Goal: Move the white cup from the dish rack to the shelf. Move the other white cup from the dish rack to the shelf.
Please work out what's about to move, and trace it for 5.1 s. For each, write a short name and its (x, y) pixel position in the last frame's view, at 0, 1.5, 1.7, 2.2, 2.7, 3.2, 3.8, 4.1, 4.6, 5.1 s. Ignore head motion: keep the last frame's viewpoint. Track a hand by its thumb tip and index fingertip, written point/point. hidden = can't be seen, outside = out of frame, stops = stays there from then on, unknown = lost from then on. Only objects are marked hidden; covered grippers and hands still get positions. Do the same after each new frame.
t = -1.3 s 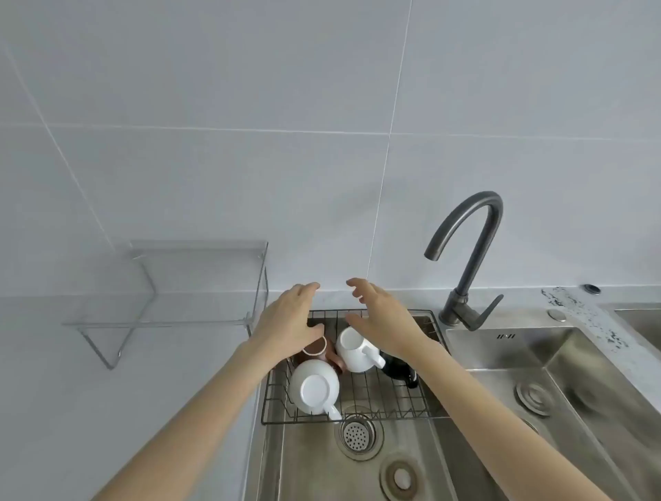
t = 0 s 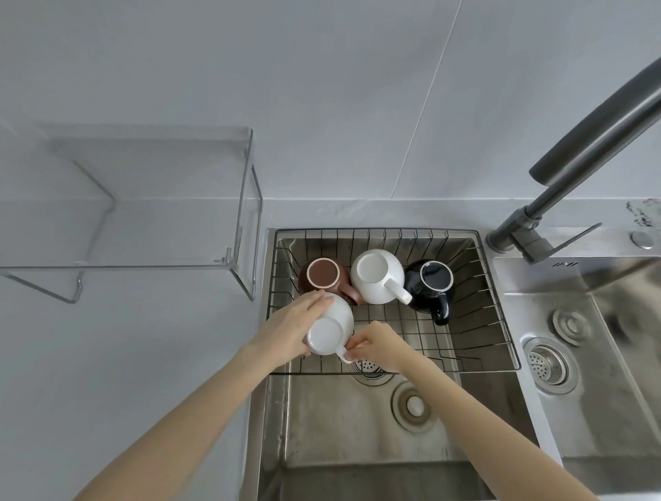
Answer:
white ceramic cup: (326, 327) (63, 176) (51, 159) (68, 156) stops
white ceramic cup: (377, 276) (377, 276) (377, 276) (377, 276) (377, 276) (377, 276) (377, 276) (380, 277) (378, 277) (381, 256)
left hand: (311, 349)/(330, 291) (35, 200)/(31, 138) (24, 183)/(20, 122) (39, 171)/(38, 121) (32, 168)/(39, 127) (112, 158)/(92, 118) (358, 274)/(348, 231) (378, 298)/(374, 253) (375, 295)/(363, 249) (382, 276)/(375, 228)
right hand: (346, 358)/(344, 358) (97, 155)/(104, 160) (80, 146)/(84, 151) (76, 141)/(84, 147) (78, 142)/(81, 143) (119, 112)/(120, 98) (415, 242)/(406, 240) (408, 283)/(406, 273) (397, 286)/(397, 276) (406, 263)/(409, 249)

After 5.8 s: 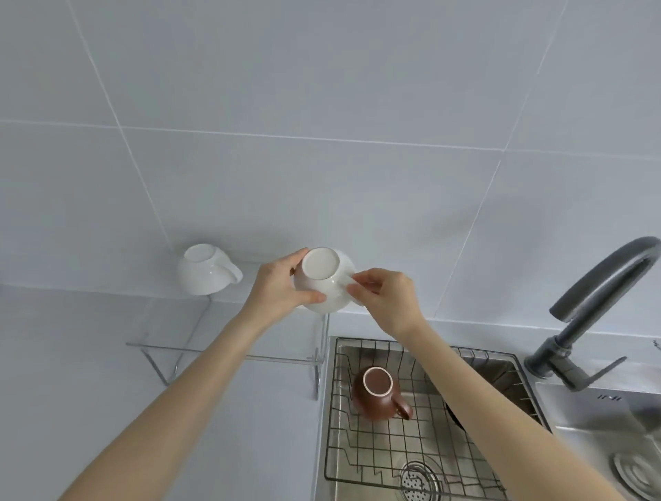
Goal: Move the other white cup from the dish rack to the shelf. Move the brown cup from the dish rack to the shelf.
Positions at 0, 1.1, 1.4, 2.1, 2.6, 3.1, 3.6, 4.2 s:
white ceramic cup: (325, 279) (276, 275) stops
brown ceramic cup: (377, 393) (377, 393) (377, 393) (383, 390) (380, 392) (388, 370) (347, 306) (177, 300)
left hand: (329, 302)/(323, 262) (274, 286)/(264, 252) (300, 279)/(291, 238) (382, 413)/(376, 357) (375, 408)/(372, 357) (388, 393)/(382, 342) (355, 328)/(342, 272) (181, 319)/(173, 274)
right hand: (349, 286)/(351, 281) (294, 273)/(293, 275) (317, 271)/(314, 264) (403, 393)/(401, 386) (395, 399)/(396, 402) (409, 377)/(409, 378) (378, 303)/(377, 309) (212, 293)/(213, 301)

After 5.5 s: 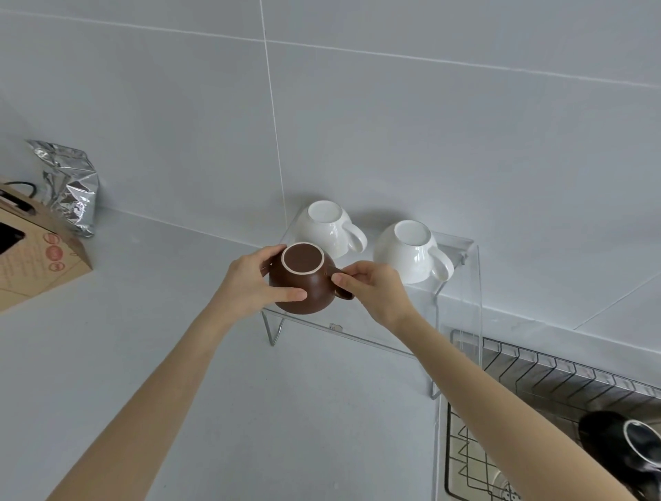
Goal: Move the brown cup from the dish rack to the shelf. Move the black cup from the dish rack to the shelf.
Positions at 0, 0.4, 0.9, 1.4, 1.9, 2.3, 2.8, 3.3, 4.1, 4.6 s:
black ceramic cup: (620, 444) (620, 444) (620, 444) (620, 444) (627, 446) (628, 448) (636, 381) (495, 316) (410, 309) (408, 309)
left hand: (309, 301)/(290, 250) (349, 292)/(331, 232) (637, 430)/(617, 358) (642, 467)/(628, 410) (627, 472)/(621, 409) (634, 479)/(618, 409) (645, 424)/(615, 332) (520, 372)/(473, 270) (416, 342)/(408, 287) (397, 342)/(404, 265)
right hand: (335, 277)/(334, 282) (384, 285)/(385, 266) outside outside outside/(659, 485) outside/(660, 483) outside (552, 347)/(542, 351) (447, 325)/(442, 331) (447, 344)/(450, 320)

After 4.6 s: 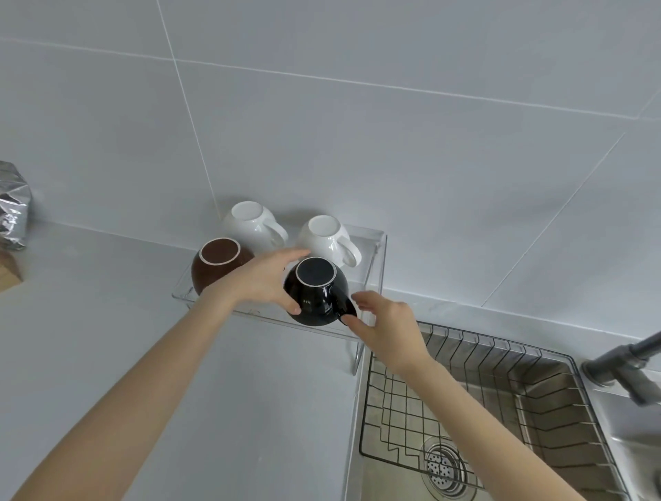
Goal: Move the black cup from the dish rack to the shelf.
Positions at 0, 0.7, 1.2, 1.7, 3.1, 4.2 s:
left hand: (302, 317)/(313, 253) (303, 305)/(311, 260) (297, 308)/(306, 260) (313, 251)/(314, 212) (265, 225)/(257, 192) (240, 234)/(237, 205)
right hand: (344, 316)/(351, 297) (361, 293)/(353, 283) (359, 293)/(354, 284) (358, 252)/(361, 243) (314, 218)/(308, 211) (284, 226)/(283, 224)

